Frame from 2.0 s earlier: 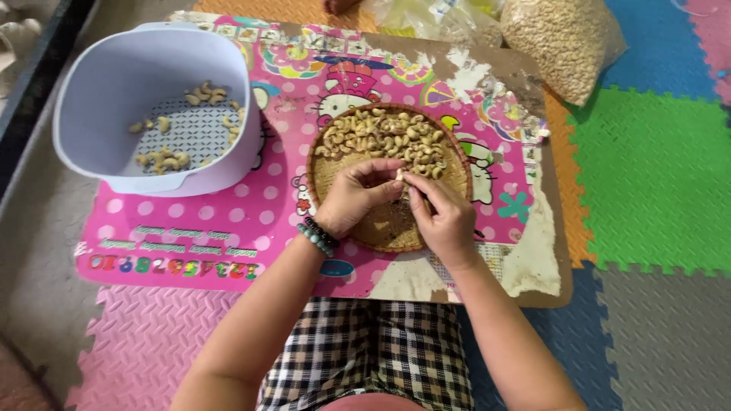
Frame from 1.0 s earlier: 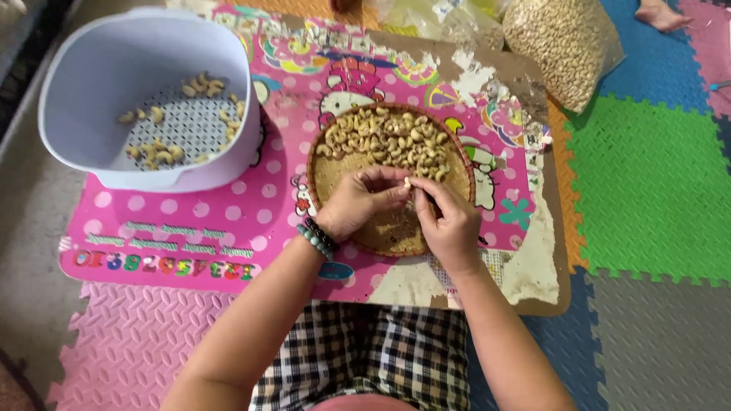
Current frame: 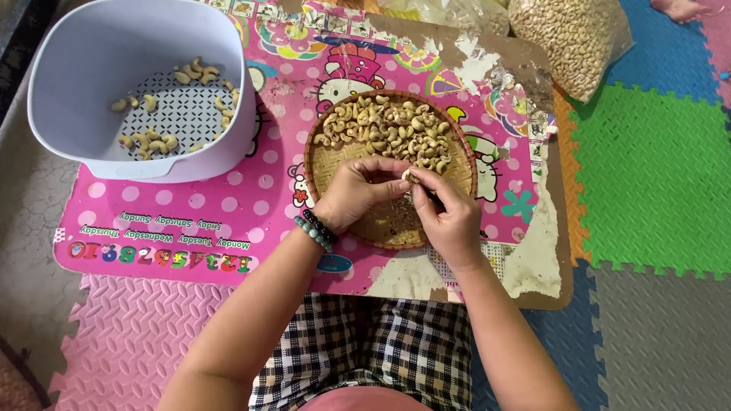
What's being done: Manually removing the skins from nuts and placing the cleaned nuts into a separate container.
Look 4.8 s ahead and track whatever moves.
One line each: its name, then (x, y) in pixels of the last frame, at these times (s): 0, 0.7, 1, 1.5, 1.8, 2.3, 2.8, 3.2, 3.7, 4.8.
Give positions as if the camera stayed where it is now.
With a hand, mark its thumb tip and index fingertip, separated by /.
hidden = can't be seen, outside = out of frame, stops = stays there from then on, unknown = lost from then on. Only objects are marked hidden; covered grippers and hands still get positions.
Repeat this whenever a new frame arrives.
left hand: (410, 188)/(406, 167) (409, 185)/(404, 167) (411, 186)/(405, 164) (411, 189)/(404, 168) (411, 188)/(405, 166) (411, 191)/(404, 169) (409, 184)/(403, 165) (409, 181)/(404, 169) (401, 169)/(402, 165) (401, 167)/(404, 166)

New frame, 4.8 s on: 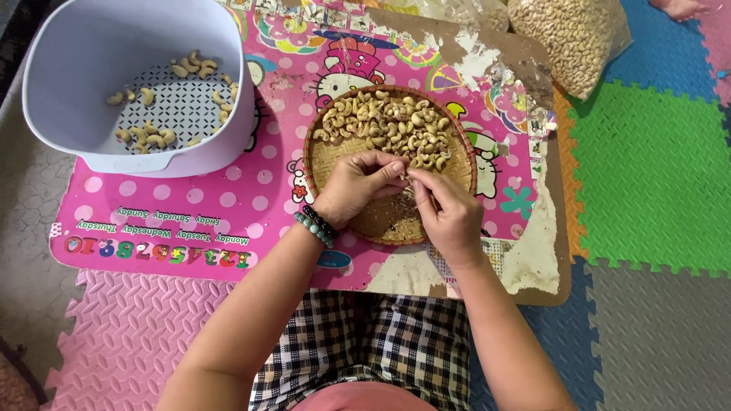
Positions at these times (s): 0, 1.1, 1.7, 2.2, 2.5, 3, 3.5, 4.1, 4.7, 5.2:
cashew nut: (404, 175) (407, 170) (408, 172) (406, 169) (407, 169) (412, 172) (327, 156) (188, 129) stops
small peeling knife: (432, 198) (432, 194) (436, 194) (434, 192) (436, 193) (440, 189) (439, 193) (441, 191) (447, 188) (439, 194)
left hand: (400, 165)/(402, 163) (401, 168)/(402, 163) (404, 179)/(405, 165) (403, 177)/(411, 161) (401, 174)/(411, 160) (400, 167)/(404, 171) (372, 125)/(373, 126) (308, 112)/(313, 110) (390, 162)/(393, 154) (408, 189)/(410, 172)
right hand: (420, 180)/(410, 171) (420, 182)/(414, 168) (426, 176)/(418, 164) (423, 179)/(415, 167) (423, 177)/(416, 162) (431, 175)/(425, 161) (426, 178)/(422, 168) (429, 176)/(423, 166) (432, 174)/(435, 153) (416, 183)/(419, 174)

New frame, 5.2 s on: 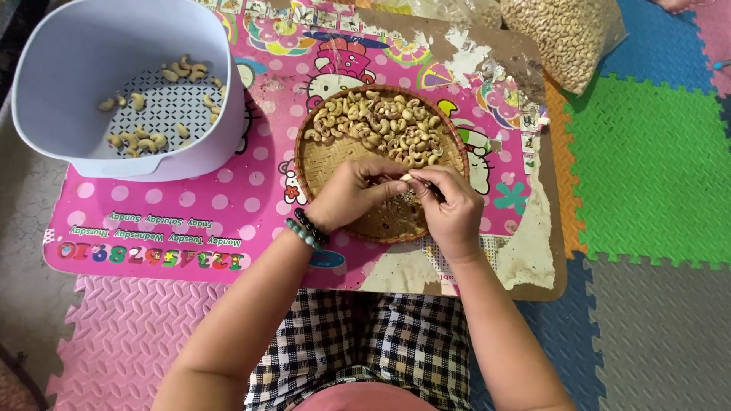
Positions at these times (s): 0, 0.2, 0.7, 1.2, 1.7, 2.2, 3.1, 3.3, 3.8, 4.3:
left hand: (404, 185)/(406, 169) (401, 184)/(404, 172) (399, 176)/(400, 168) (401, 185)/(403, 176) (394, 173)/(398, 166) (395, 172)/(395, 172) (404, 174)/(402, 172) (394, 163)/(399, 159) (392, 166)/(399, 159) (397, 171)/(399, 164)
right hand: (411, 180)/(415, 171) (410, 177)/(412, 167) (419, 171)/(417, 162) (414, 176)/(412, 175) (402, 182)/(413, 165) (408, 183)/(409, 176) (414, 176)/(414, 173) (413, 176)/(415, 164) (428, 169)/(423, 149) (414, 173)/(409, 157)

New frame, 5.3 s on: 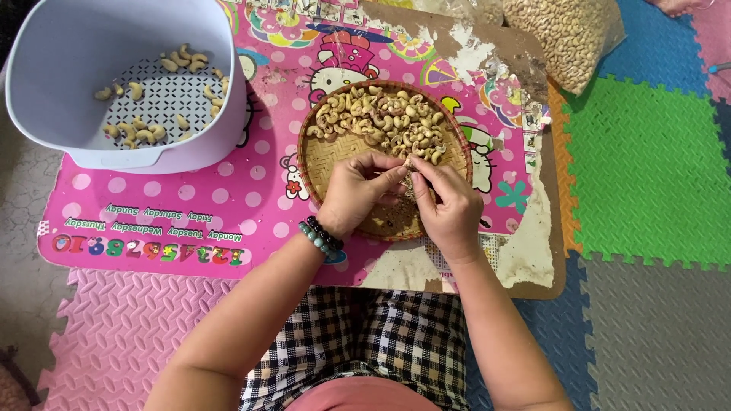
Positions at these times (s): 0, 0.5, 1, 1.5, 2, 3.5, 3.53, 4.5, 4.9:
left hand: (401, 170)/(398, 164) (401, 171)/(398, 166) (400, 171)/(397, 167) (400, 168)/(399, 161) (405, 175)/(403, 150) (401, 177)/(404, 164) (401, 176)/(404, 161) (400, 171)/(402, 155) (402, 172)/(402, 155)

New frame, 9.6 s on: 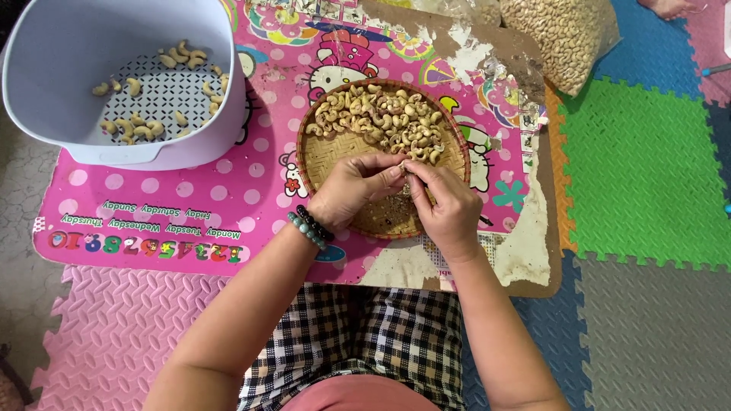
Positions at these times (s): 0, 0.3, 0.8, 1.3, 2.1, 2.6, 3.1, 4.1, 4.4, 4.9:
left hand: (398, 169)/(399, 157) (399, 170)/(402, 160) (405, 178)/(403, 156) (405, 177)/(401, 154) (407, 180)/(404, 157) (406, 182)/(401, 159) (404, 175)/(402, 154) (403, 175)/(402, 155) (404, 175)/(403, 156) (400, 170)/(399, 158)

